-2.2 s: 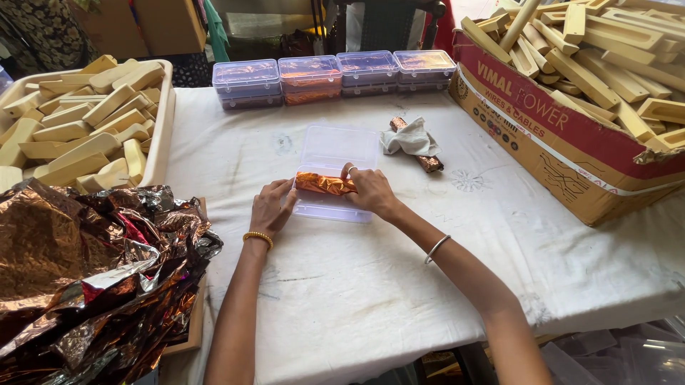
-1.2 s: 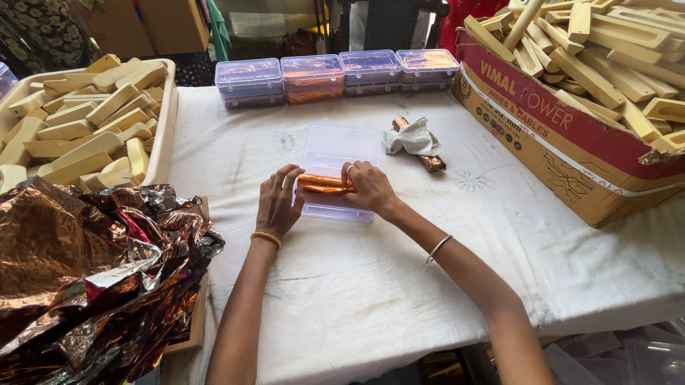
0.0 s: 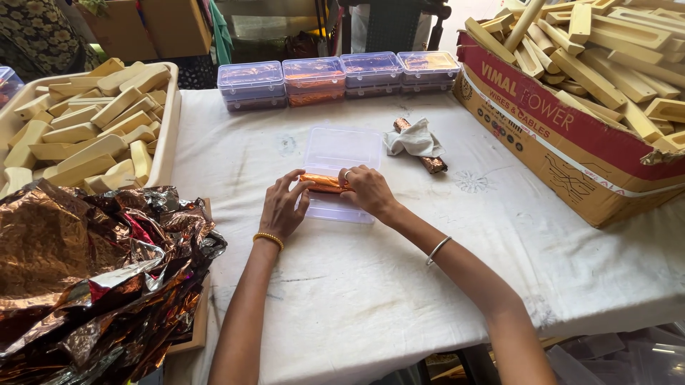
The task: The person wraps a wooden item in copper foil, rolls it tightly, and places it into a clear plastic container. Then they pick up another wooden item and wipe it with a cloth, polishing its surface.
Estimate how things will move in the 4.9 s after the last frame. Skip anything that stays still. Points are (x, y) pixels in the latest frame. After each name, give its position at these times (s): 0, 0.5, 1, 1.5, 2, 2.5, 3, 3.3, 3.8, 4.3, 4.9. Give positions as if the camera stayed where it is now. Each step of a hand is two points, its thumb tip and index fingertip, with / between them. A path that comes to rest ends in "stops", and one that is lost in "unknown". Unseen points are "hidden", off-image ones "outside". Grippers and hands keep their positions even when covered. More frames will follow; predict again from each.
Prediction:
dark copper foil-wrapped stick: (422, 150) (422, 150) (422, 150) (422, 150) (422, 150) (416, 147) (413, 147) (412, 147) (404, 148) (409, 142) (305, 166)
small grey-white cloth: (413, 140) (413, 140) (410, 142) (529, 166) (508, 170) stops
left hand: (305, 195)/(310, 183) (306, 194)/(309, 181) (307, 194)/(308, 182) (306, 194)/(308, 183) (307, 195)/(309, 184) (307, 194)/(308, 184) (305, 196)/(307, 183) (305, 195)/(307, 184) (305, 194)/(306, 184) (307, 193)/(308, 184) (317, 168)/(320, 164)
right hand: (340, 195)/(344, 183) (345, 190)/(345, 176) (391, 169)/(411, 163) (466, 125)/(510, 98) (427, 148)/(433, 143) (428, 152)/(432, 150) (423, 153)/(433, 148) (421, 153)/(430, 152) (409, 161)/(421, 152) (417, 142)/(420, 147) (335, 175)/(331, 167)

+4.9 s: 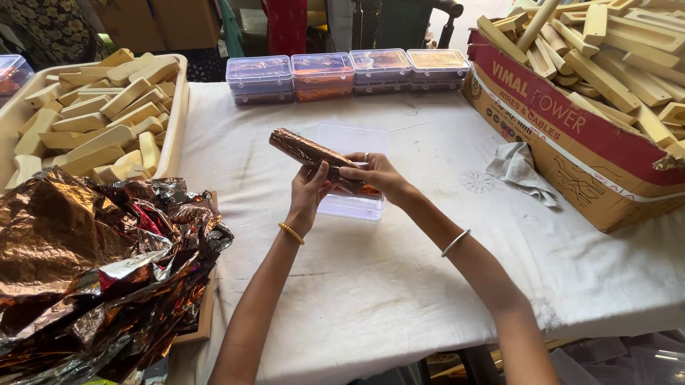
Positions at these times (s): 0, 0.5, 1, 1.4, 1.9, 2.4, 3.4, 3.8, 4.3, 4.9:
dark copper foil-wrapped stick: (318, 159) (319, 160) (321, 162) (333, 159) (340, 178) (339, 187) (341, 196) stops
left hand: (324, 163)/(327, 160) (327, 165)/(326, 161) (331, 174)/(328, 157) (311, 164)/(294, 152) (322, 185)/(307, 158) (314, 193)/(311, 167) (317, 190)/(319, 184) (317, 186)/(318, 184) (317, 181)/(313, 190) (325, 211)/(311, 193)
right hand: (343, 171)/(338, 162) (349, 159)/(345, 165) (350, 163)/(336, 173) (358, 162)/(360, 156) (370, 183)/(368, 161) (366, 199)/(360, 179) (368, 208)/(365, 193) (366, 205)/(360, 191) stops

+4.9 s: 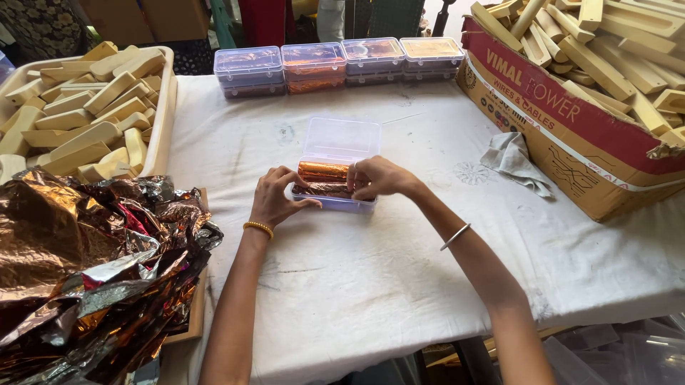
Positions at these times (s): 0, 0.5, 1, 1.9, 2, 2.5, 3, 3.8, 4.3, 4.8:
clear plastic hinged container: (338, 182) (337, 178) (331, 175) (330, 172) (333, 171) (333, 162) (328, 165) (331, 165) (325, 165) (323, 161)
bright orange foil-wrapped stick: (333, 171) (333, 171) (333, 171) (333, 171) (330, 158) hidden hidden hidden hidden (333, 147)
dark copper foil-wrapped stick: (332, 189) (332, 183) (332, 183) (332, 183) (333, 176) (334, 163) (328, 166) stops
left hand: (320, 207)/(304, 188) (323, 199)/(304, 186) (300, 174)/(287, 174) (308, 175)/(307, 167) (321, 182)/(312, 167) (318, 186)/(306, 154) (321, 185)/(292, 158) (320, 185)/(306, 154) (318, 186)/(306, 157) (329, 189)/(324, 160)
right hand: (357, 197)/(354, 187) (368, 140)/(380, 139) (366, 201)/(351, 150) (356, 209)/(345, 152) (360, 198)/(350, 152) (343, 179)/(352, 138) (343, 176)/(360, 141) (341, 178)/(352, 145) (339, 180)/(348, 149) (336, 187)/(341, 158)

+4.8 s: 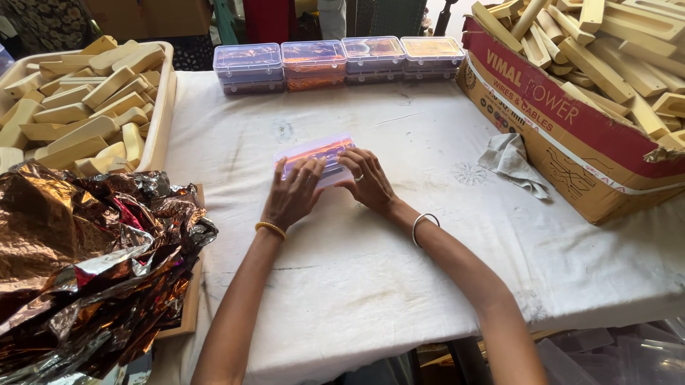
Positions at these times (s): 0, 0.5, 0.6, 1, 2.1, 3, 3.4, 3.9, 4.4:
clear plastic hinged container: (318, 163) (260, 151) (254, 154) (227, 148) (194, 94) (201, 85) (205, 87) (212, 89) (212, 89)
bright orange foil-wrapped stick: (318, 151) (247, 148) (239, 153) (214, 148) (184, 102) (185, 88) (189, 85) (197, 78) (214, 63)
dark copper foil-wrapped stick: (325, 168) (265, 148) (261, 155) hidden hidden hidden hidden hidden (233, 63)
left hand: (325, 190)/(321, 160) (258, 165)/(251, 145) (268, 175)/(265, 152) (248, 163)/(244, 138) (220, 111)/(211, 88) (222, 115)/(207, 83) unknown
right hand: (332, 188)/(338, 159) (342, 173)/(357, 139) (342, 176)/(352, 142) (341, 186)/(347, 154) (341, 186)/(341, 180) (346, 174)/(347, 170) (322, 181)/(327, 181) (333, 180)/(336, 178) (351, 182)/(351, 176)

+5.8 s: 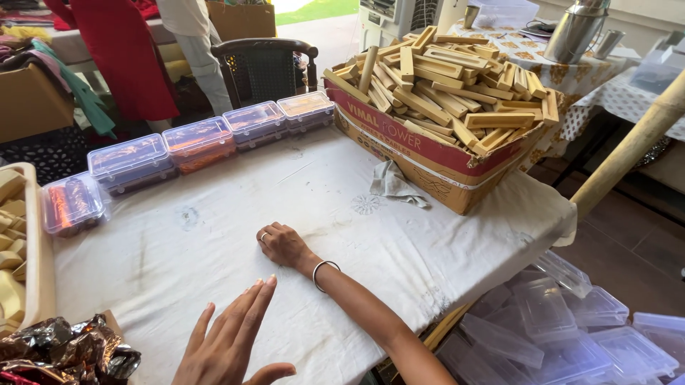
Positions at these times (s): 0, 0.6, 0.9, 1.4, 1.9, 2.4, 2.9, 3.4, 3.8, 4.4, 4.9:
grooved wooden block: (422, 106) (422, 106) (422, 106) (428, 109) (421, 104) (312, 235) (311, 240) (306, 237) (303, 233) (307, 238) (306, 239)
left hand: (293, 367)/(267, 281) (279, 337)/(243, 255) (256, 288)/(213, 223) (270, 280)/(236, 221) (274, 259)/(244, 213) (301, 258)/(294, 208) (291, 258)/(278, 254) stops
right hand: (260, 242)/(261, 239) (261, 239)/(261, 236) (315, 178)/(316, 172) (425, 125)/(444, 104) (422, 118)/(435, 109) (340, 227)/(344, 222) (378, 146)/(384, 136) (417, 105)/(433, 103) (418, 107)/(436, 100) (416, 105)/(432, 101) (414, 103)/(430, 99)

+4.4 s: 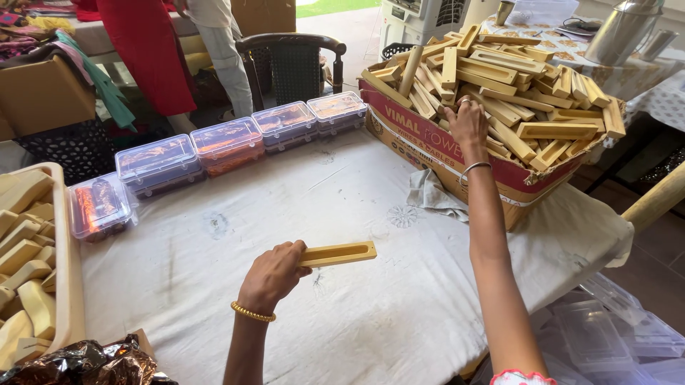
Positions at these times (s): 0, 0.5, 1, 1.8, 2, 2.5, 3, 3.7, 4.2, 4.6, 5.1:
grooved wooden block: (333, 255) (333, 255) (330, 254) (331, 252) (330, 254) (323, 252) (324, 261) (316, 257) (310, 254) (311, 250) (313, 245)
left hand: (311, 270)/(300, 261) (309, 270)/(298, 262) (305, 271)/(294, 263) (305, 270)/(292, 263) (305, 271)/(292, 265) (297, 271)/(282, 264) (295, 274)/(281, 269) (289, 272)/(275, 264) (284, 270)/(273, 260) (286, 269)/(276, 261) (290, 267)/(282, 259)

